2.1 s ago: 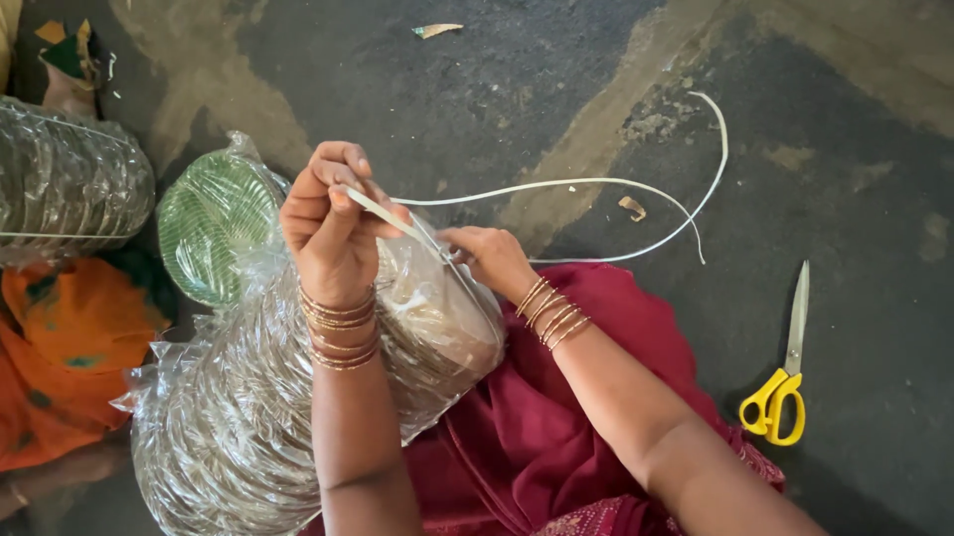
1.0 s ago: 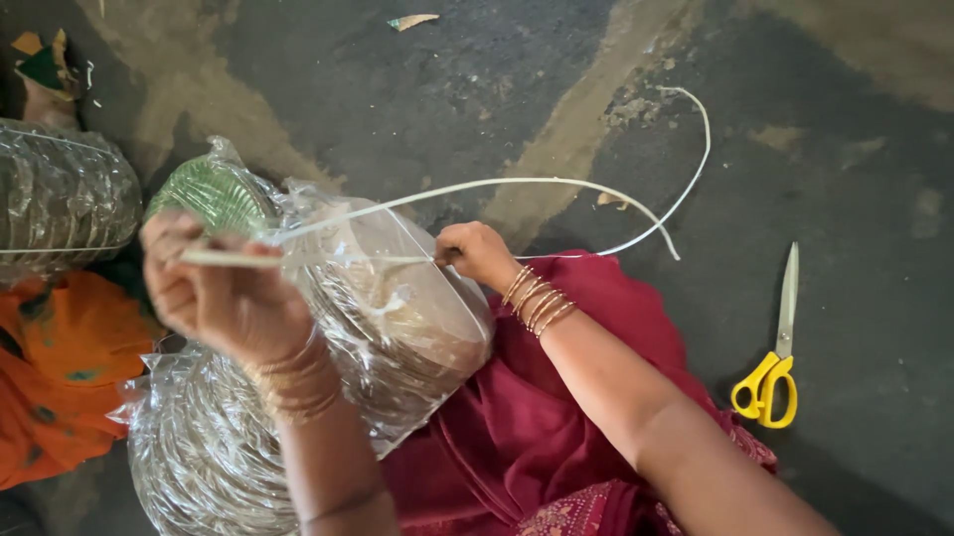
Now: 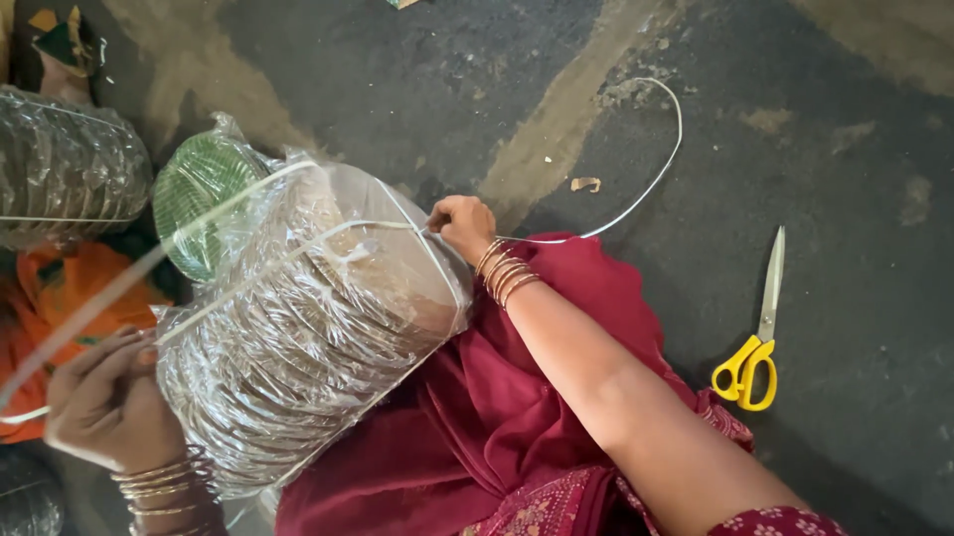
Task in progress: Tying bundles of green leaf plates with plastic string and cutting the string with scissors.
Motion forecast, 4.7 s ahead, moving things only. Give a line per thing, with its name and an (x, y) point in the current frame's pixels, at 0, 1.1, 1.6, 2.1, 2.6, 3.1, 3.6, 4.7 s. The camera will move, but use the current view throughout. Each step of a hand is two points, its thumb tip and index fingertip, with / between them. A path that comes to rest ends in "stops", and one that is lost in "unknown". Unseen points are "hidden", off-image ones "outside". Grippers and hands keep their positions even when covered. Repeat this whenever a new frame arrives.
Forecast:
large plastic-wrapped bundle of leaf plates: (310, 325) (310, 325) (310, 325) (310, 325) (310, 325) (310, 325) (235, 337) (241, 340)
white plastic string: (350, 226) (263, 257) (265, 234) (309, 240) (298, 226) (235, 350) (242, 258) (249, 236)
left hand: (142, 356)/(141, 344) (51, 361)/(49, 359) outside (207, 373)/(207, 388) (170, 376)/(158, 374) (332, 252)/(321, 214) (355, 215)/(357, 214) (389, 228)/(388, 215)
right hand: (438, 225)/(430, 222) (432, 220)/(434, 220) (383, 257)/(375, 243) (323, 294)/(310, 282) (321, 282)/(310, 270) (393, 258)/(387, 250) (398, 251)/(395, 243) (397, 239)/(400, 235)

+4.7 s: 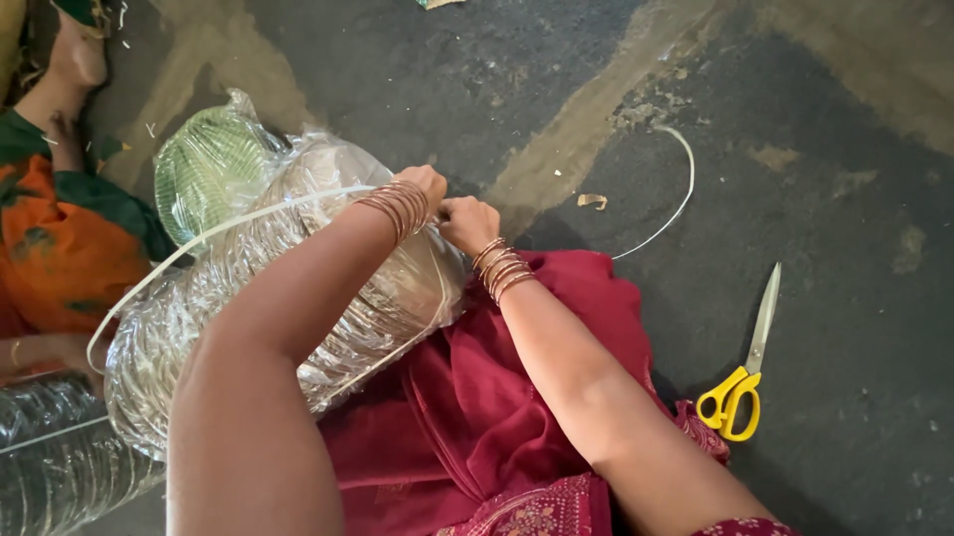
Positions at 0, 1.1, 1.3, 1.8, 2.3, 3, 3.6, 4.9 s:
large plastic-wrapped bundle of leaf plates: (283, 298) (283, 298) (283, 298) (283, 298) (283, 298) (263, 302) (226, 285) (220, 331)
white plastic string: (291, 203) (297, 202) (303, 206) (661, 218) (386, 215) (378, 187) (344, 145) (303, 124)
left hand: (430, 210)/(428, 197) (433, 198)/(432, 190) (434, 200)/(432, 190) (416, 216)/(415, 210) (335, 217)/(331, 212) (310, 176)/(314, 169) (271, 116)/(277, 111) (245, 140)/(242, 139)
right hand: (438, 221)/(440, 218) (438, 224)/(438, 216) (443, 224)/(443, 222) (451, 230)/(456, 235) (443, 231)/(448, 237) (451, 224)/(455, 228) (452, 243)/(459, 247) (458, 264)/(450, 266)

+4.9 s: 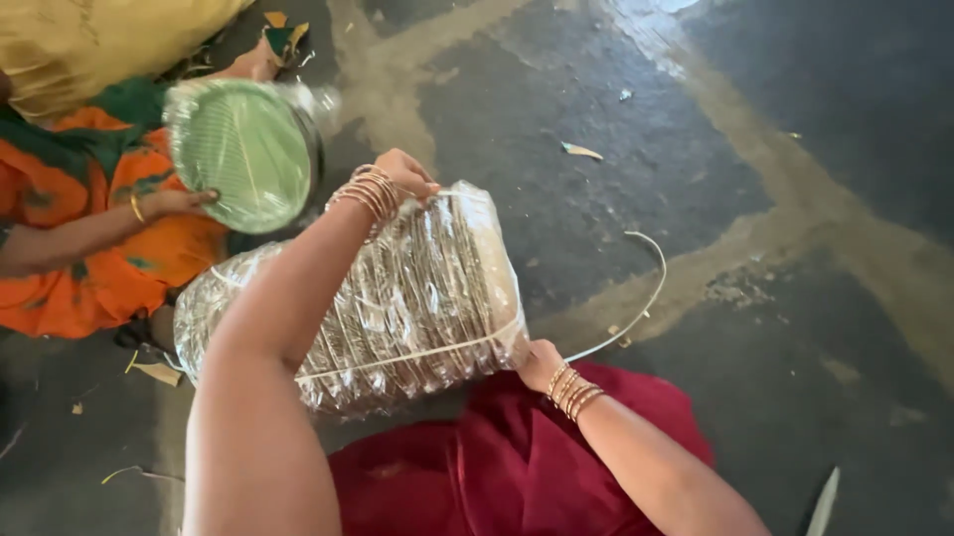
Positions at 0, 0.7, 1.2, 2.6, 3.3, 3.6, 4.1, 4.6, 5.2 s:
large plastic-wrapped bundle of leaf plates: (355, 310) (348, 333) (383, 334) (359, 256) (430, 181) (423, 171) (344, 250) (273, 287) outside
white plastic string: (465, 197) (442, 205) (394, 229) (322, 144) (328, 179) (355, 246) (397, 91) (352, 468) (239, 256)
left hand: (434, 188)/(427, 187) (405, 207)/(391, 209) (251, 269)/(244, 267) (263, 182)/(268, 178) (510, 38)/(512, 56) (509, 48)/(512, 67) (442, 117)/(448, 117) (415, 132)/(420, 131) (283, 365)/(280, 353)
right hand: (517, 354)/(508, 354) (520, 371)/(510, 367) (551, 376)/(543, 373) (504, 367)/(513, 375) (454, 362)/(459, 369) (441, 385)/(445, 391) (386, 474)/(389, 473) (347, 500)/(346, 516) (296, 425)/(291, 445)

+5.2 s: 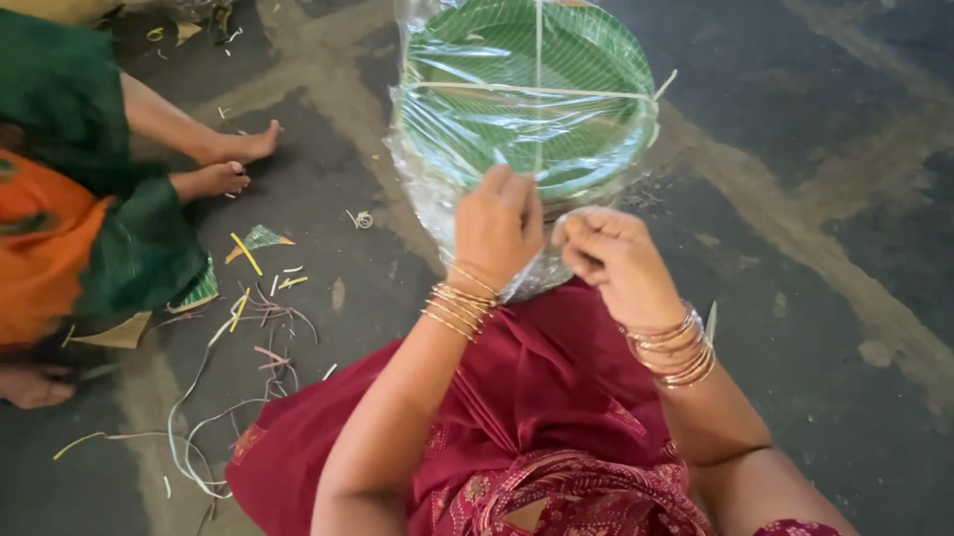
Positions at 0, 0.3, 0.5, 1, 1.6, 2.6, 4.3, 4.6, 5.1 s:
large plastic-wrapped bundle of leaf plates: (522, 141) (521, 155) (508, 161) (506, 157) (556, 130) (561, 126) (504, 157) (492, 166) (491, 155)
white plastic string: (538, 89) (578, 248) (556, 324) (558, 402) (569, 88) (584, 70) (584, 132) (579, 137) (573, 143)
left hand: (536, 194)/(535, 184) (551, 153)/(553, 132) (532, 114)/(536, 106) (519, 103)/(519, 104) (558, 199)/(559, 161) (596, 180)/(593, 167) (581, 199)/(575, 182) (582, 184)/(580, 175) (581, 170)/(573, 171)
right hand: (573, 229)/(562, 249) (603, 243)/(590, 262) (618, 353)/(609, 372) (639, 523)/(633, 525) (601, 200)/(591, 221) (598, 403)/(606, 417) unknown

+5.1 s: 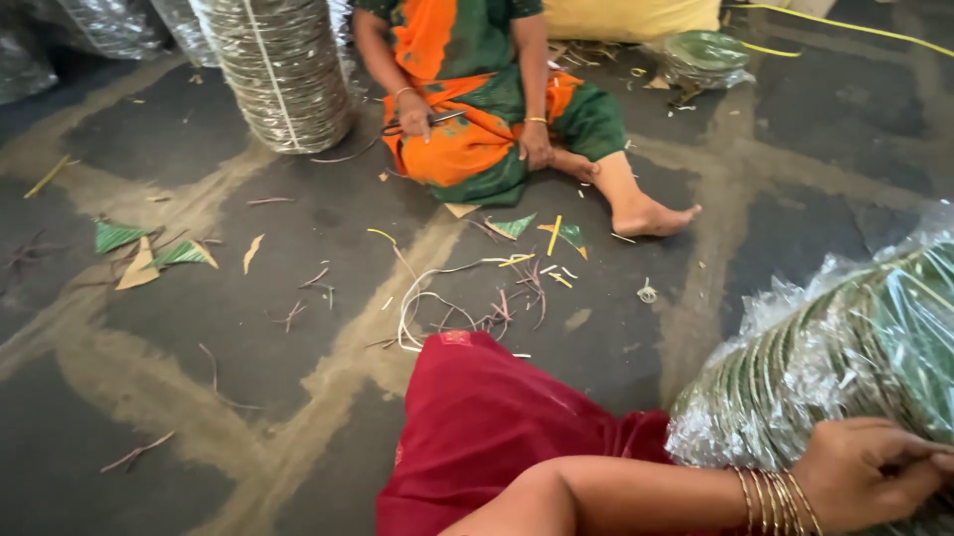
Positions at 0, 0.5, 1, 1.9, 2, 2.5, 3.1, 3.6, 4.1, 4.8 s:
large plastic-wrapped bundle of leaf plates: (842, 380) (930, 366) outside stops
white plastic string: (942, 444) outside (950, 418) outside outside outside (899, 418) (905, 397) outside outside
left hand: (930, 475)/(915, 466) (881, 446)/(886, 436) (882, 464)/(879, 456) (907, 490)/(903, 485) (905, 490)/(901, 485) (888, 492)/(892, 481) (865, 473)/(877, 463) (871, 500)/(900, 495) (890, 501)/(919, 497) (863, 494)/(889, 507)

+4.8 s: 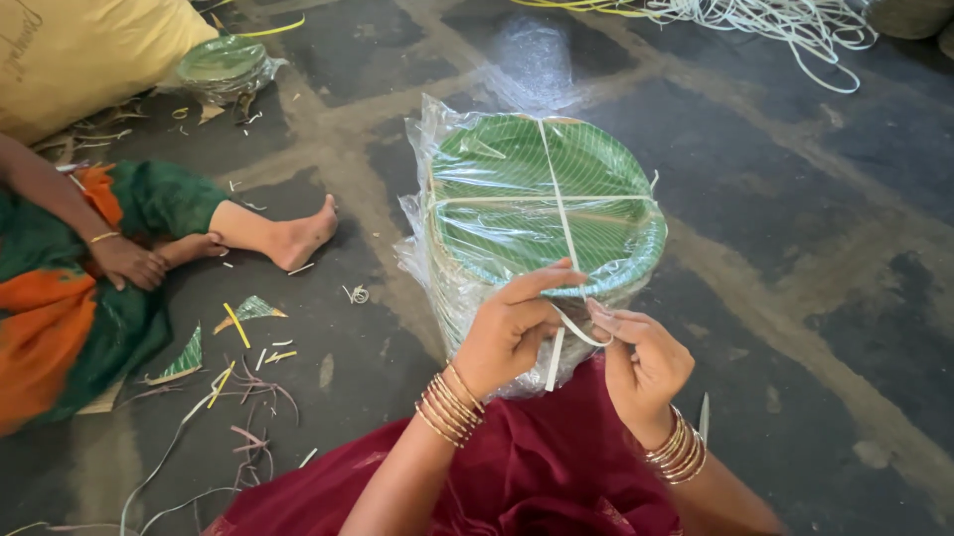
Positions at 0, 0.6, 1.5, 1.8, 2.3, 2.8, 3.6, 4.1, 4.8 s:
white plastic string: (566, 238) (561, 242) (540, 252) (527, 243) (526, 251) (500, 202) (551, 201) (560, 265) (556, 256)
left hand: (546, 326)/(559, 325) (566, 331)/(583, 327) (569, 323)/(570, 312) (564, 329)/(576, 314) (561, 333)/(571, 309) (560, 332)/(570, 309) (548, 325)/(558, 301) (550, 307)/(554, 301) (558, 285)/(551, 283)
right hand: (609, 320)/(604, 316) (605, 369)/(605, 366) (534, 217)/(536, 203) (532, 208)/(536, 194) (554, 183)/(516, 152) (554, 176)/(547, 155) (583, 201)/(600, 186) (572, 381)/(574, 389) (555, 380)/(574, 376)

